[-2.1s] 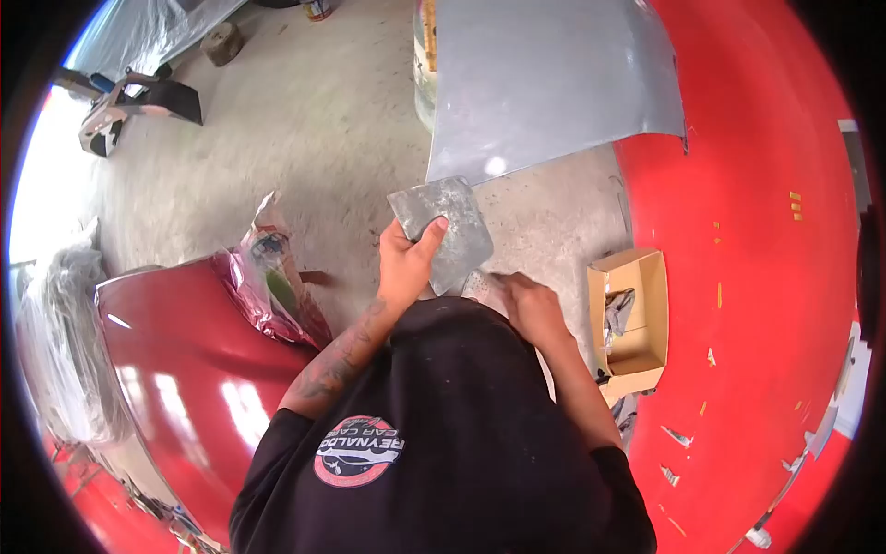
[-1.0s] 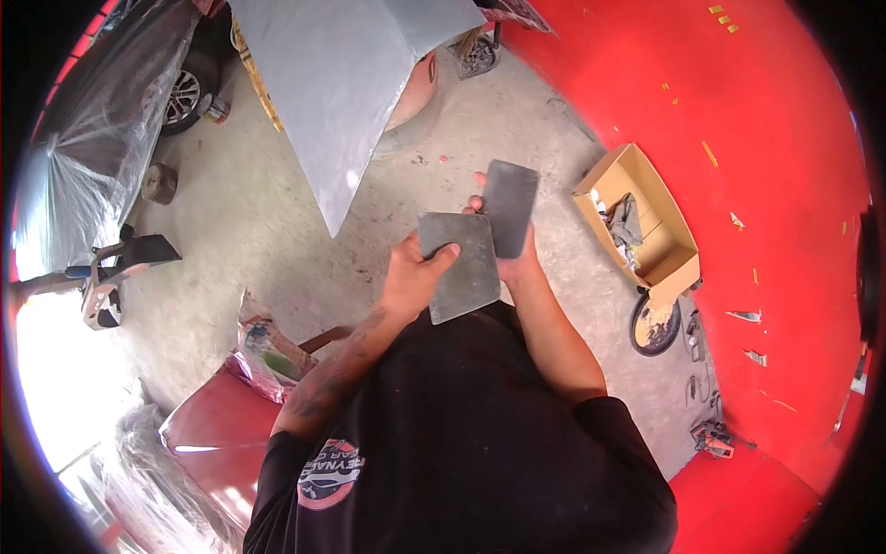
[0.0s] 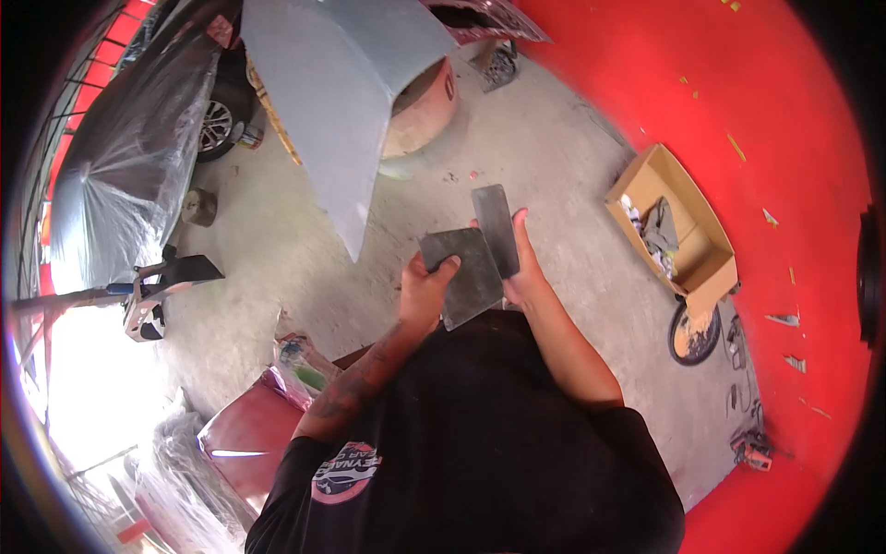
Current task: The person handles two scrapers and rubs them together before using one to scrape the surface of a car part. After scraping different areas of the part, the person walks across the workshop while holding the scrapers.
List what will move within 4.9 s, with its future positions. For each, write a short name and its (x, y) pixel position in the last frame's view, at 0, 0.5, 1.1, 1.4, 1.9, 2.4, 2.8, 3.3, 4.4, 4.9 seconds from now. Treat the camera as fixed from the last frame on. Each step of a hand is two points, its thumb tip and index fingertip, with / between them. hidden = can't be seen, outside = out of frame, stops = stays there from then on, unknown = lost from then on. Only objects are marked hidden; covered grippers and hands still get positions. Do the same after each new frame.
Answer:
gray metal scraper: (464, 276) (447, 247) (444, 236) (439, 230) (432, 232) (425, 234) (424, 236) (440, 266) (434, 249) (436, 255)
gray metal scraper: (496, 230) (499, 274) (507, 256) (504, 270) (512, 267) (509, 237) (465, 249) (542, 223) (498, 259) (502, 274)
left hand: (456, 257)/(455, 246) (436, 236)/(432, 221) (438, 224)/(433, 212) (431, 219)/(425, 206) unknown
right hand: (529, 207)/(474, 219) (497, 238)/(464, 261) (517, 226)/(476, 234) (502, 238)/(465, 254) (502, 229)/(469, 241) (508, 235)/(512, 224) (474, 262)/(462, 252) (554, 212)/(527, 198) (512, 220)/(458, 237) (497, 229)/(461, 266)

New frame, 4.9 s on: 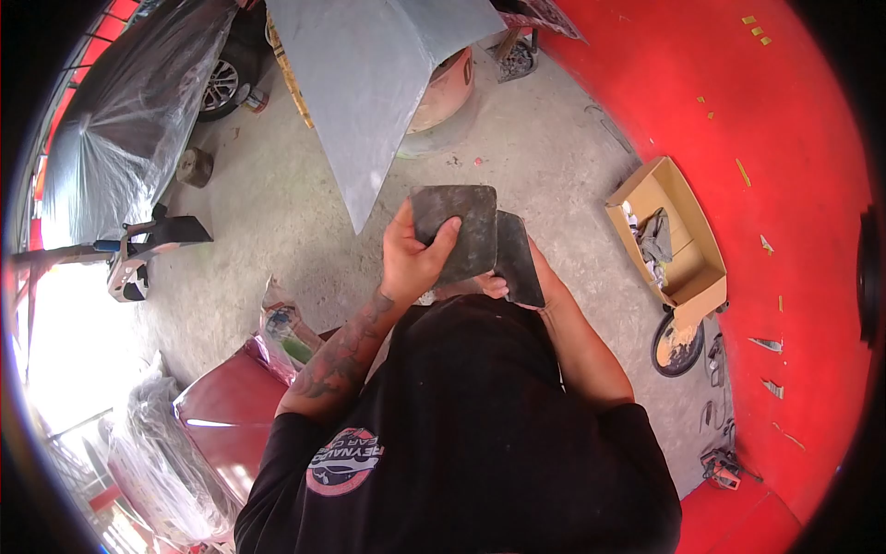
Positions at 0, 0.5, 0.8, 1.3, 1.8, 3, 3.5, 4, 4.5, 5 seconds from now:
gray metal scraper: (455, 233) (457, 238) (486, 263) (470, 259) (472, 267) (444, 234) (441, 241) (425, 222) (440, 224) (431, 219)
gray metal scraper: (518, 260) (520, 257) (553, 225) (563, 218) (543, 223) (516, 257) (504, 267) (492, 282) (503, 255) (494, 253)
left hand: (456, 220)/(450, 201) (468, 236)/(459, 215) (485, 256)/(480, 234) (468, 245)/(463, 227) (472, 251)/(465, 233) (437, 215)/(432, 198) (435, 225)/(426, 207) (421, 209)/(406, 190) (435, 218)/(419, 193) (403, 199)/(411, 186)
right hand: (518, 215)/(476, 248) (527, 217)/(477, 221) (565, 186)/(502, 179) (595, 176)/(526, 145) (582, 176)/(511, 150) (531, 207)/(453, 213) (488, 208)/(458, 245) (461, 228)/(450, 278) (472, 208)/(452, 245) (485, 226)/(475, 231)

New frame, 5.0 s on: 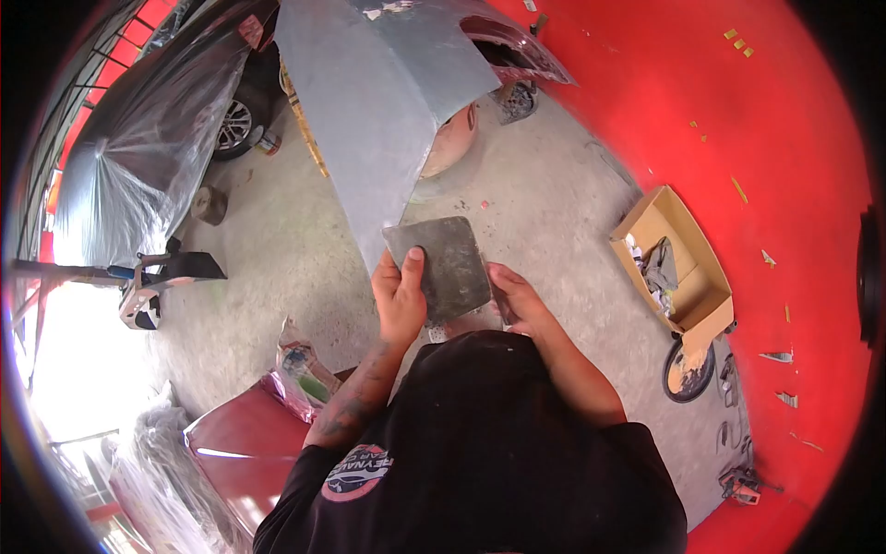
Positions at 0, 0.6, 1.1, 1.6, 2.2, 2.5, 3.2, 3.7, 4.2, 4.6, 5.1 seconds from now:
gray metal scraper: (440, 267) (441, 250) (447, 258) (476, 298) (393, 313) (366, 334) (342, 349) (328, 353) (320, 351) (323, 347) (329, 341)
gray metal scraper: (500, 295) (528, 268) (491, 266) (512, 271) (468, 197) (443, 190) (443, 207) (412, 265) (388, 308) (418, 207) (394, 228)
left hand: (415, 250)/(422, 238) (430, 268)/(422, 257) (445, 288)/(437, 254) (458, 303)/(455, 295) (370, 305)/(375, 295) (344, 330)/(348, 320) (322, 347)/(324, 340) (309, 353)/(312, 347) (299, 351)/(302, 345) (303, 347)/(306, 341) (310, 341)/(313, 335)
right hand: (490, 271)/(481, 276) (523, 284)/(535, 254) (499, 286)/(497, 246) (517, 282)/(508, 266) (478, 205)/(473, 195) (457, 181)/(451, 176) (445, 200)/(450, 183) (412, 261)/(419, 239) (395, 306)/(398, 292) (429, 217)/(431, 200) (418, 235)/(410, 223)

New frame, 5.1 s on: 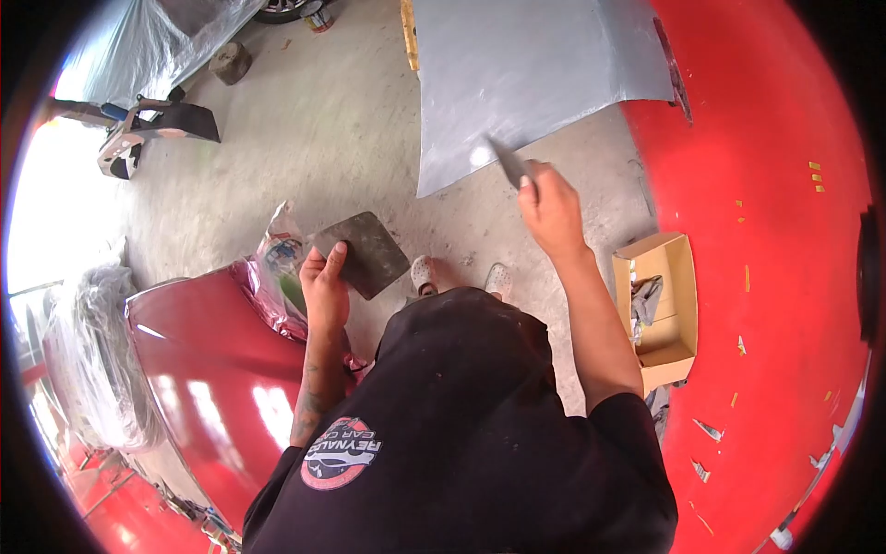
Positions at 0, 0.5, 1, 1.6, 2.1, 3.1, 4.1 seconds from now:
gray metal scraper: (363, 253) (358, 257) (356, 258) (362, 258) (362, 261) (374, 255) (387, 249)
gray metal scraper: (508, 162) (502, 175) (457, 200) (454, 194) (457, 204) (613, 173) (508, 211)
left hand: (340, 246)/(344, 240) (336, 249)/(339, 242) (332, 252)/(336, 245) (338, 251)/(342, 241) (337, 257)/(342, 248) (350, 242)/(354, 235) (361, 237)/(364, 229)
right hand: (530, 183)/(530, 167) (508, 198)/(504, 184) (473, 219)/(475, 193) (485, 205)/(474, 194) (477, 212)/(475, 203) (618, 179)/(640, 170) (525, 223)/(537, 207)

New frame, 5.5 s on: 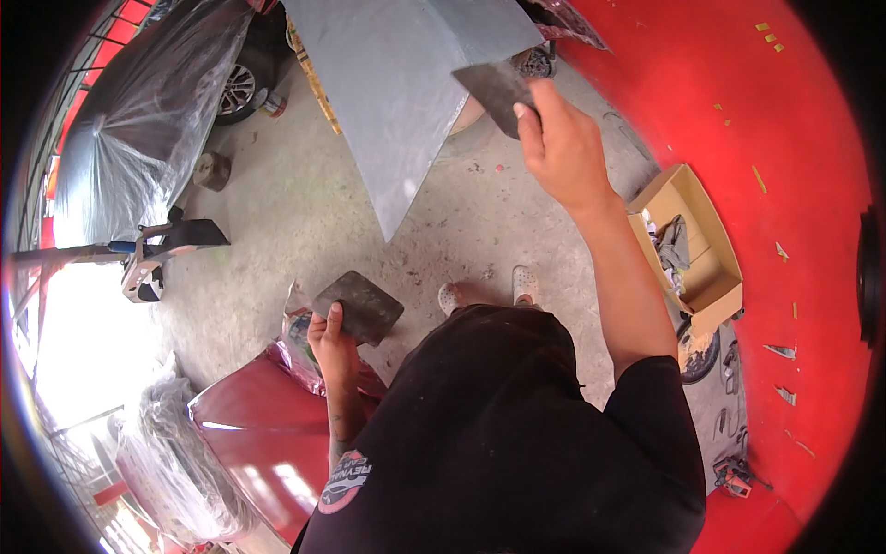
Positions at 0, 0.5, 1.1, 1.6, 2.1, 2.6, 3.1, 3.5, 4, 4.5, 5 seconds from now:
gray metal scraper: (497, 96) (511, 89) (551, 67) (522, 77) (546, 72) (513, 81) (506, 85) (477, 109) (486, 25) (479, 28) (501, 85)
left hand: (333, 304)/(336, 302) (335, 303)/(339, 301) (337, 302)/(340, 294) (340, 299)/(342, 294) (347, 297)/(349, 286) (346, 302)/(348, 291) (342, 312)/(346, 306) (333, 317)/(337, 313) stops
right hand: (523, 110)/(529, 96) (531, 107)/(540, 76) (563, 70)/(575, 43) (540, 89)/(554, 60) (570, 71)/(579, 45) (537, 87)/(543, 59) (535, 81)/(540, 52) (499, 115)/(506, 99) (498, 12)/outside (491, 21)/outside (503, 49)/(474, 22)

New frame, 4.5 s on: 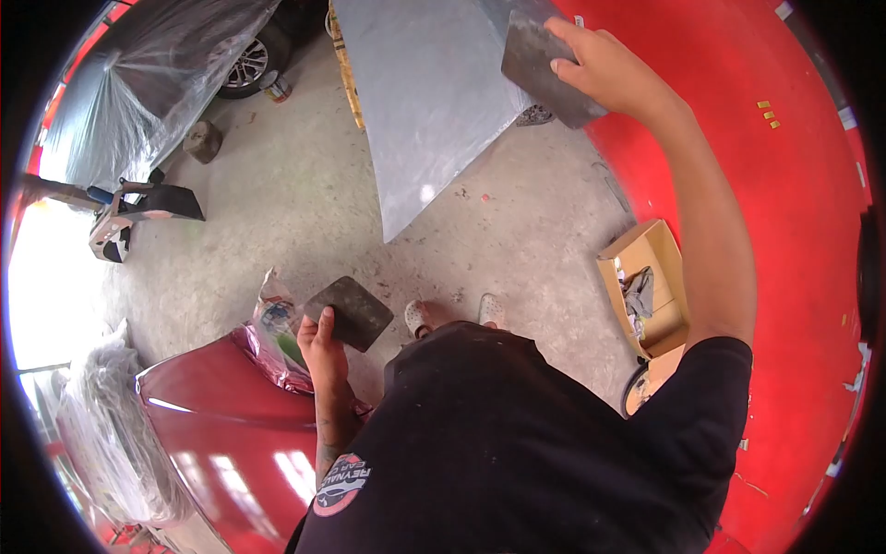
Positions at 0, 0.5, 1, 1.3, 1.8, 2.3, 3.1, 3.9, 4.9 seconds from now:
gray metal scraper: (349, 312) (351, 310) (357, 302) (367, 304) (376, 304) (382, 302) (388, 307) (381, 313) (385, 301)
gray metal scraper: (547, 69) (549, 122) (588, 102) (576, 145) (612, 117) (607, 119) (541, 130) (560, 120) (597, 145)
left hand: (327, 309)/(330, 304) (327, 307)/(331, 302) (334, 297)/(338, 293) (343, 297)/(344, 290) (352, 296)/(353, 286) (360, 292)/(360, 286) (364, 296)/(366, 289) (357, 307)/(358, 299) (360, 292)/(362, 281)
right hand: (560, 68)/(545, 35) (560, 93)/(540, 63) (599, 102)/(601, 79) (576, 156)/(577, 131) (621, 119)/(628, 107) (618, 124)/(627, 106) (553, 149)/(559, 126) (582, 126)/(587, 116) (607, 148)/(613, 133)

